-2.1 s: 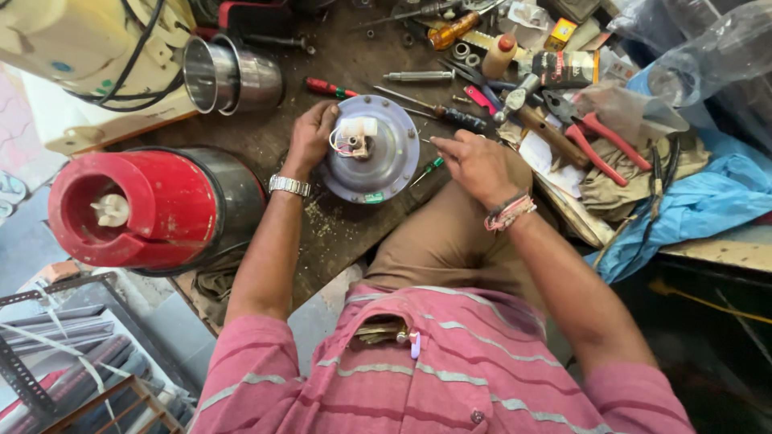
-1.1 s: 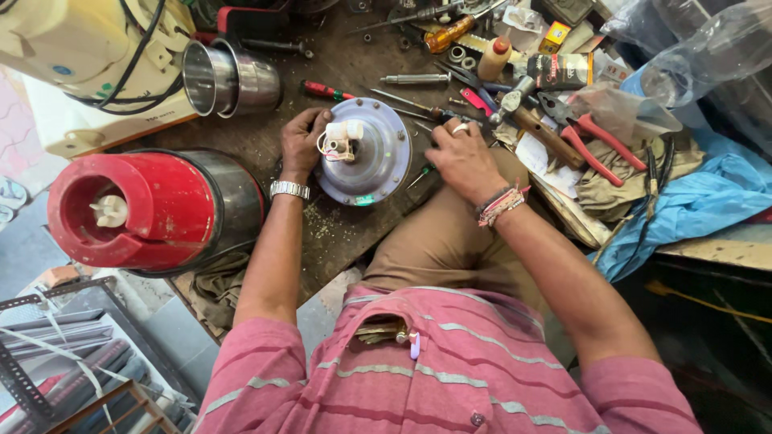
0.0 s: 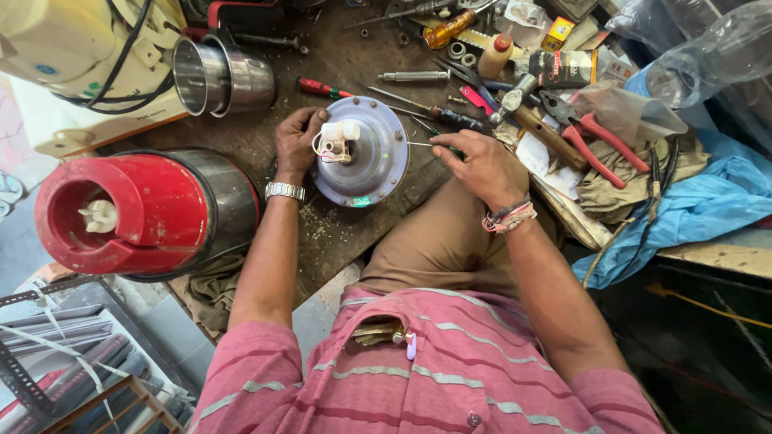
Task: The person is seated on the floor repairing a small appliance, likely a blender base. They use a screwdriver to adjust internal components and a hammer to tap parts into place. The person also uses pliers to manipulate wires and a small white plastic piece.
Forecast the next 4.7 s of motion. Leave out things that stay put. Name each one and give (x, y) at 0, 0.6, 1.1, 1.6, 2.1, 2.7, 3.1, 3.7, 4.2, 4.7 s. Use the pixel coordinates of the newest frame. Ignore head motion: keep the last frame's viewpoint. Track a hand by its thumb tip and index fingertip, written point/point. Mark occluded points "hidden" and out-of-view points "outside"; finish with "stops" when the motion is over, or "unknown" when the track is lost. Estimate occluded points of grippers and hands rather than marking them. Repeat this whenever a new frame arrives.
round lavender fan motor housing: (356, 152) (357, 153) (360, 159) (356, 153) (360, 144) (354, 140) (358, 151) (359, 151) (352, 146) (356, 133)
small slim green screwdriver: (434, 146) (436, 147) (430, 144) (424, 141) (419, 138) (415, 130) (419, 150) (420, 148) (414, 143) (418, 139)
left hand: (324, 113)/(324, 111) (325, 113)/(327, 108) (333, 114)/(335, 110) (333, 111)/(334, 108) (328, 101)/(331, 100) (324, 101)/(327, 98) (333, 102)/(337, 96) (333, 103)/(336, 96) (296, 123)/(299, 123) (306, 107)/(314, 92)
right hand: (437, 151)/(437, 142) (436, 154)/(430, 142) (438, 165)/(423, 151) (426, 170)/(418, 155) (420, 140)/(418, 131) (418, 139)/(413, 132) (426, 155)/(422, 150) (424, 154)/(422, 152) (419, 152)/(420, 150) (416, 140)/(423, 141)

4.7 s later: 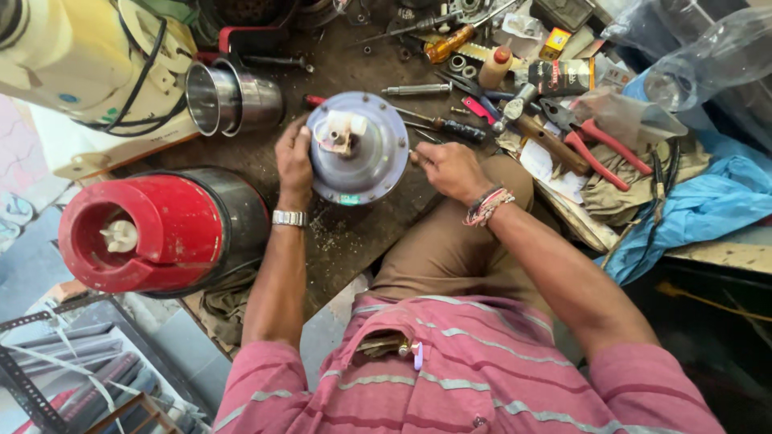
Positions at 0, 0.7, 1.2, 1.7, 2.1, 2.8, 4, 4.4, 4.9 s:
round lavender fan motor housing: (355, 148) (384, 89) (395, 80) (359, 109) (351, 160) (345, 159) (346, 163) (350, 156) (367, 155)
small slim green screwdriver: (415, 153) hidden hidden hidden (417, 163) (413, 178) (410, 169) (418, 178) (428, 188)
left hand: (306, 125)/(313, 110) (359, 31)/outside (367, 28)/outside (301, 69)/(299, 52) (302, 141)/(305, 131) (296, 140)/(301, 130) (299, 142)/(304, 130) (297, 145)/(303, 128) (312, 148)/(316, 132)
right hand: (413, 154)/(420, 155) (421, 138)/(422, 134) (427, 133)/(432, 113) (412, 142)/(424, 111) (415, 173)/(415, 140) (423, 182)/(416, 179) (414, 177)/(406, 164) (420, 213)/(414, 203) (454, 153)/(448, 141)

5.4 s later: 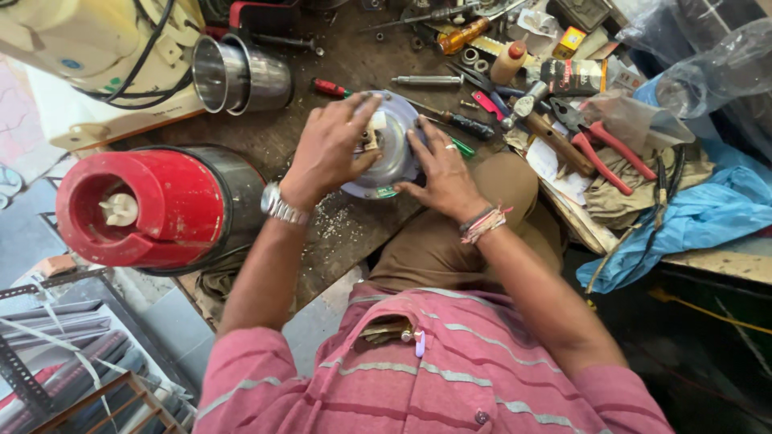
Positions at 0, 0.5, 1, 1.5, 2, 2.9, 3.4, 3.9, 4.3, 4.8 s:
long black-handled screwdriver: (446, 116) (446, 116) (451, 107) (472, 92) (464, 97) (432, 86) (453, 101) (427, 91) stops
right hand: (401, 187)/(413, 129) (413, 165)/(421, 133) (469, 121)/(477, 99) (477, 96)/(499, 46) (470, 104)/(472, 76) (442, 102)/(429, 64) (468, 110)/(463, 80) (409, 98)/(419, 36) (419, 91)/(415, 39) (414, 91)/(417, 23)

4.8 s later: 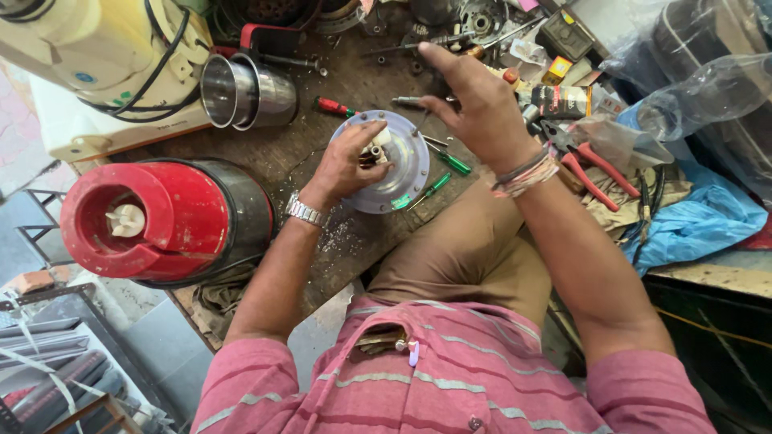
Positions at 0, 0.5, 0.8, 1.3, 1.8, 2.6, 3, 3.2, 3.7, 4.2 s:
long black-handled screwdriver: (432, 104) (435, 99) (434, 97) (433, 102) (434, 107) (444, 209) (447, 216) (447, 217) (467, 201) (459, 120)
left hand: (389, 168)/(383, 122) (388, 166)/(383, 121) (387, 166)/(382, 120) (389, 168)/(386, 122) (391, 166)/(383, 123) (384, 183)/(375, 138) (381, 181)/(404, 176) (381, 178)/(403, 162) (322, 158)/(316, 160) (329, 154)/(332, 139)
right hand: (420, 105)/(427, 42) (428, 113)/(430, 60) (419, 104)/(421, 44) (420, 101)/(430, 52) (433, 108)/(437, 64) (399, 203)/(404, 159) (402, 216)/(399, 180) (404, 217)/(395, 178) (421, 193)/(418, 150) (452, 126)/(478, 84)

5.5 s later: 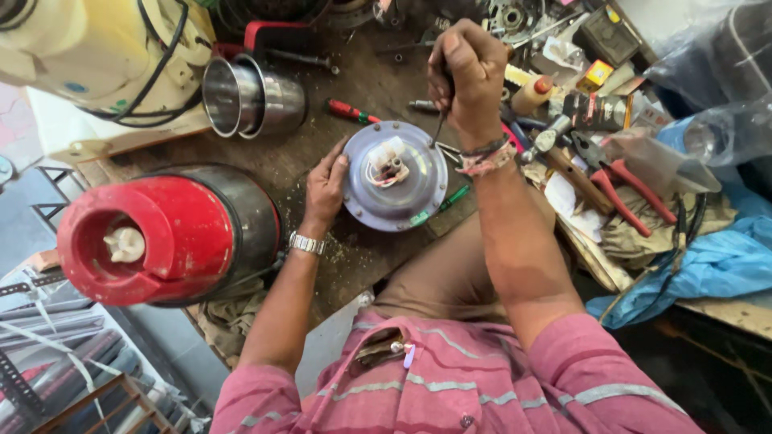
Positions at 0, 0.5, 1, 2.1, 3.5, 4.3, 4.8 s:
round lavender fan motor housing: (393, 176) (393, 175) (384, 175) (390, 176) (392, 184) (388, 204) (387, 195)
long black-handled screwdriver: (445, 106) (484, 73) (452, 216) (443, 225) stops
wooden-handled ball-peen hammer: (571, 171) (571, 171) (571, 171) (571, 171) (517, 168) (560, 168) (560, 168)
left hand: (346, 162)/(346, 144) (345, 163)/(345, 144) (337, 161)/(337, 144) (343, 158)/(344, 140) (340, 156)/(338, 148) (380, 215)/(405, 181) (397, 207)/(391, 171)
right hand: (449, 46)/(444, 69) (480, 41)/(479, 54) (405, 258)/(416, 251) (420, 157)/(386, 143) (514, 160)/(500, 172) (456, 191)/(466, 164) (428, 183)/(431, 160)

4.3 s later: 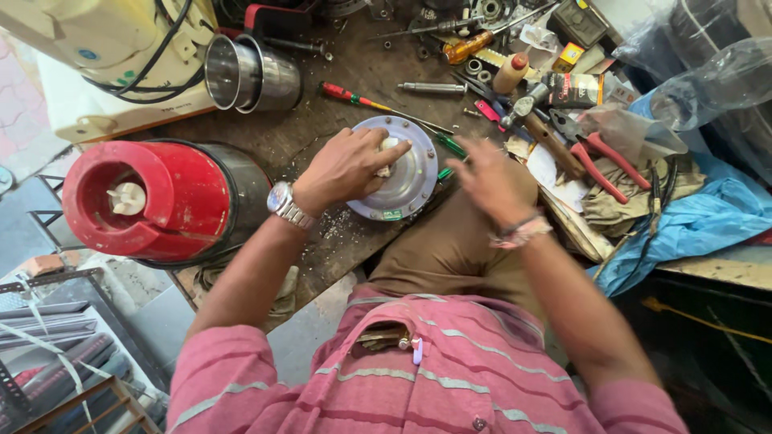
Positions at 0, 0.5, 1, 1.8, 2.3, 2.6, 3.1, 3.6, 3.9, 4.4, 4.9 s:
round lavender fan motor housing: (388, 168) (387, 167) (386, 168) (385, 166) (381, 166) (381, 168) (375, 168) (372, 168) (381, 158) (384, 155) (376, 150)
wooden-handled ball-peen hammer: (546, 136) (546, 136) (546, 136) (541, 137) (484, 162) (475, 167) (479, 164) (469, 171) (471, 163) (462, 163) (470, 158)
left hand: (382, 179)/(405, 144) (396, 174)/(391, 139) (382, 179)/(409, 159) (402, 164)/(375, 150) (398, 163)/(375, 153) (386, 174)/(394, 160) (332, 147)/(315, 156) (326, 170)/(319, 159) (340, 177)/(323, 164) (398, 176)/(395, 113) (377, 146)/(352, 120)
right hand: (451, 164)/(460, 139) (425, 158)/(427, 138) (438, 130)/(444, 108) (541, 139)/(536, 138) (479, 163)/(477, 169) (472, 168)/(470, 175) (471, 169)/(472, 171) (459, 174)/(459, 182) (449, 178)/(462, 171) (444, 180)/(455, 163) (461, 161)/(463, 165)

